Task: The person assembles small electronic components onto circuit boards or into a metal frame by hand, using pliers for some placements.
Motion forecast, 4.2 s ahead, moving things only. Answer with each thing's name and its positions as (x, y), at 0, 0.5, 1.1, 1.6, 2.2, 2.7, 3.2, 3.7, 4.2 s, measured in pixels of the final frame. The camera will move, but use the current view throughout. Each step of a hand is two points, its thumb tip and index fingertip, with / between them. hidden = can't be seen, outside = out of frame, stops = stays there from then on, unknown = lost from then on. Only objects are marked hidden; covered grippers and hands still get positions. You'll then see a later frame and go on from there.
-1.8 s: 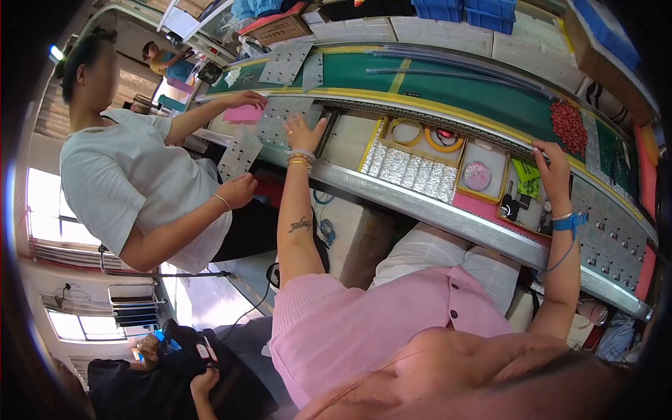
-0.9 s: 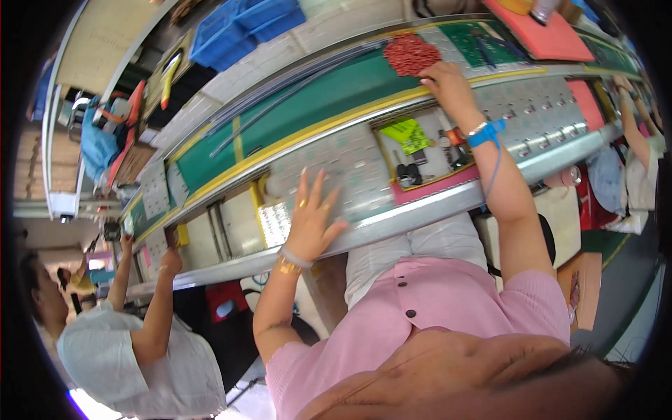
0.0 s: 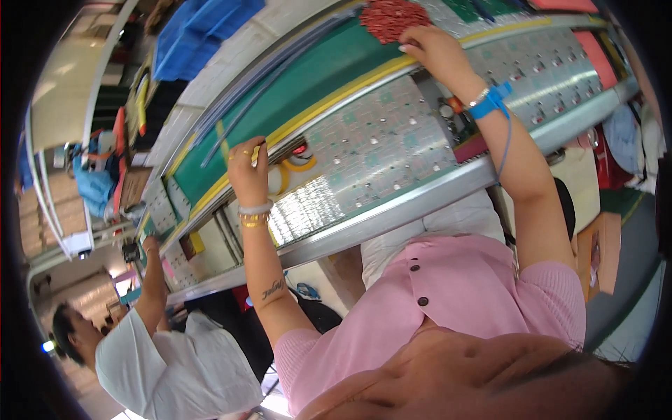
small red capacitor: hidden hidden hidden hidden hidden hidden (403, 96) (415, 110) (418, 118)
left hand: (265, 147)/(264, 139) (383, 122)/(385, 117) (387, 117)/(391, 105) (407, 113)/(421, 108) (407, 115)/(420, 111) (399, 119)/(418, 112) (245, 154)/(239, 146) (239, 155)/(237, 148) (246, 146)/(244, 142)
right hand: (405, 48)/(407, 40) (406, 41)/(409, 35) (405, 41)/(409, 38) (411, 37)/(415, 34) (408, 37)/(411, 33) (403, 35)/(407, 32) (412, 94)/(410, 88) (424, 109)/(423, 105) (424, 116)/(424, 114)

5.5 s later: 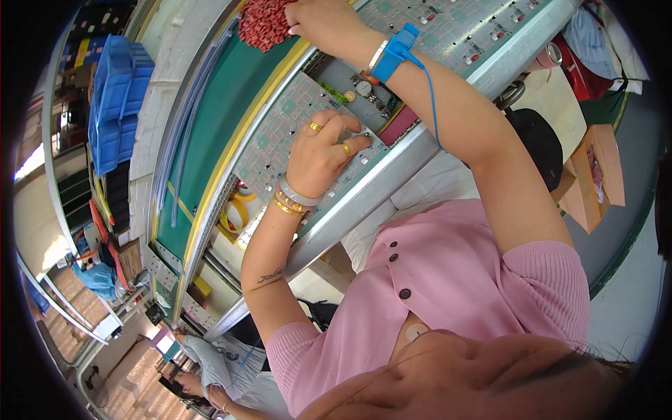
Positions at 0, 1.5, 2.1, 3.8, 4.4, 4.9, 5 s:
small red capacitor: hidden (336, 145) (372, 154) stops
left hand: (352, 151)/(368, 141) (201, 209)/(196, 204) (195, 205)/(192, 204) (298, 146)/(303, 138) stops
right hand: (294, 31)/(299, 21) (350, 136)/(348, 133) (385, 147)/(380, 143) (291, 22)/(296, 17) (289, 26)/(296, 22) stops

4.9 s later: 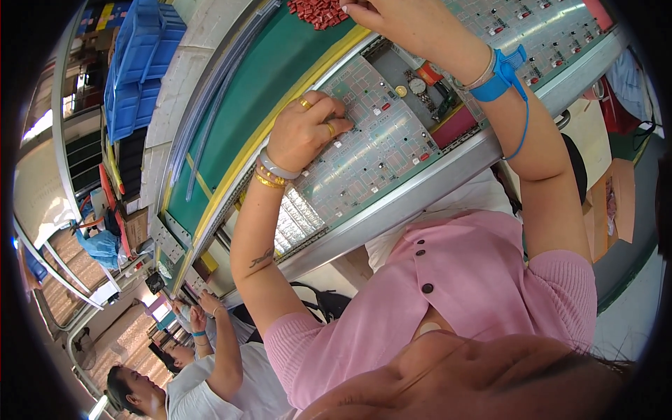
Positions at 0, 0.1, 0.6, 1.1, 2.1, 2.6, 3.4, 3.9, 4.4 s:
right hand: (353, 8)/(360, 5) (354, 9)/(361, 6) (355, 8)/(360, 4) (355, 9)/(359, 3) (352, 11)/(357, 5) (346, 7)/(352, 2) (347, 7)/(354, 3) (350, 18)/(356, 14) (364, 82)/(373, 80)

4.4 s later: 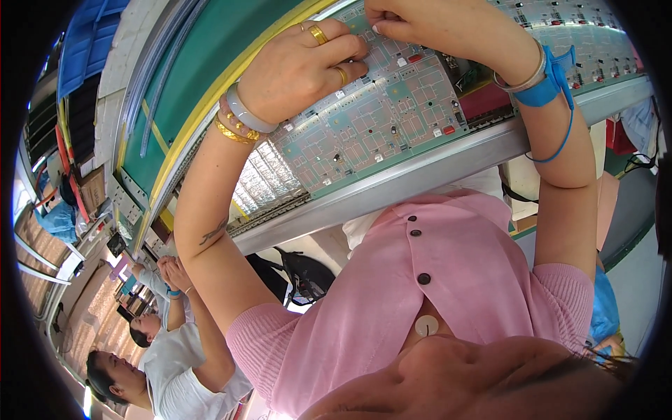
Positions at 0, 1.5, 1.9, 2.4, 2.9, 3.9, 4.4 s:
small red capacitor: hidden hidden (354, 62) (354, 78) (351, 87) stops
left hand: (347, 77)/(357, 69) (324, 101)/(353, 77) (170, 133)/(162, 129) (178, 132)/(176, 125) (173, 126)/(170, 120) (331, 149)/(333, 139) (367, 145)/(389, 136)
right hand: (390, 24)/(398, 24) (380, 25)/(385, 22) (372, 58)/(366, 50) (365, 72)/(360, 65) (367, 68)/(362, 59) outside outside

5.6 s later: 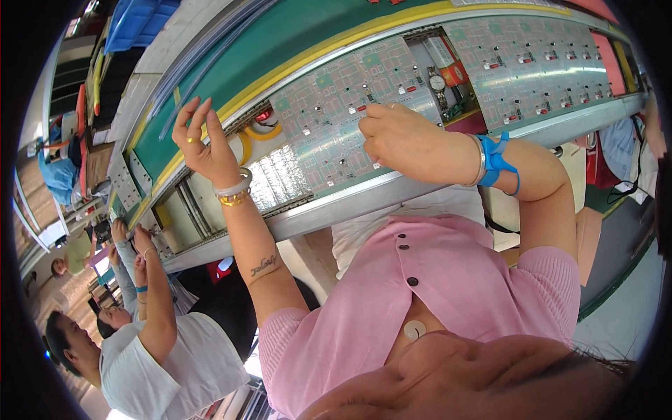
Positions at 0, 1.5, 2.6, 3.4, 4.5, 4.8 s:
long clear plastic chip tube: (223, 52) (265, 60) (341, 122) (420, 178) (398, 163) (398, 164)
blue-handled pliers: outside outside outside (436, 5) (359, 98) (358, 99)
left hand: (214, 110)/(210, 101) (210, 125)/(200, 117) (186, 164)/(189, 143) (329, 121)/(336, 107) (346, 124)/(347, 104) (350, 126)/(351, 108)
right hand: (383, 159)/(386, 156) (336, 39)/(314, 6) (496, 61)/(504, 12) (449, 39)/outside (396, 105)/(351, 56) (397, 104)/(354, 62)

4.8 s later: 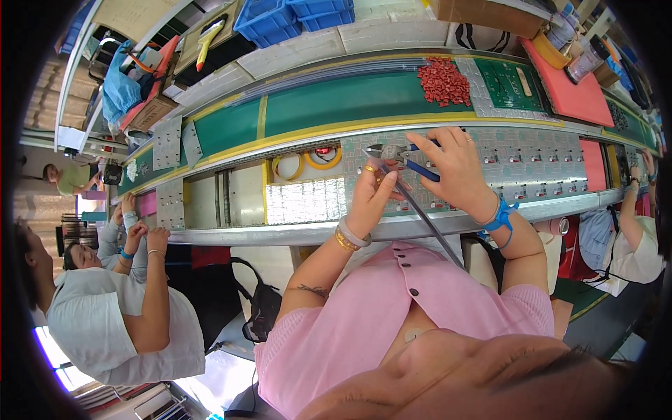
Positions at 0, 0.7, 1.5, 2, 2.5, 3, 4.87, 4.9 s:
long clear plastic chip tube: (416, 208) (427, 197) (390, 150) (409, 137) (400, 116) (417, 89) (438, 90) (439, 89)
blue-handled pliers: (410, 157) (478, 113) (499, 94) stops
left hand: (394, 175)/(396, 165) (395, 152)/(397, 143) (305, 126)/(308, 121) (312, 128)/(314, 123) (273, 136)/(283, 131) (271, 138)/(280, 132) (261, 142)/(259, 134) (262, 142)/(259, 134)
right hand: (426, 170)/(413, 136) (460, 122)/(472, 97) (418, 144)/(413, 120) (394, 149)/(394, 128) (331, 125)/(330, 120) (338, 117)/(333, 115) (370, 107)/(369, 102) (371, 107)/(370, 102)

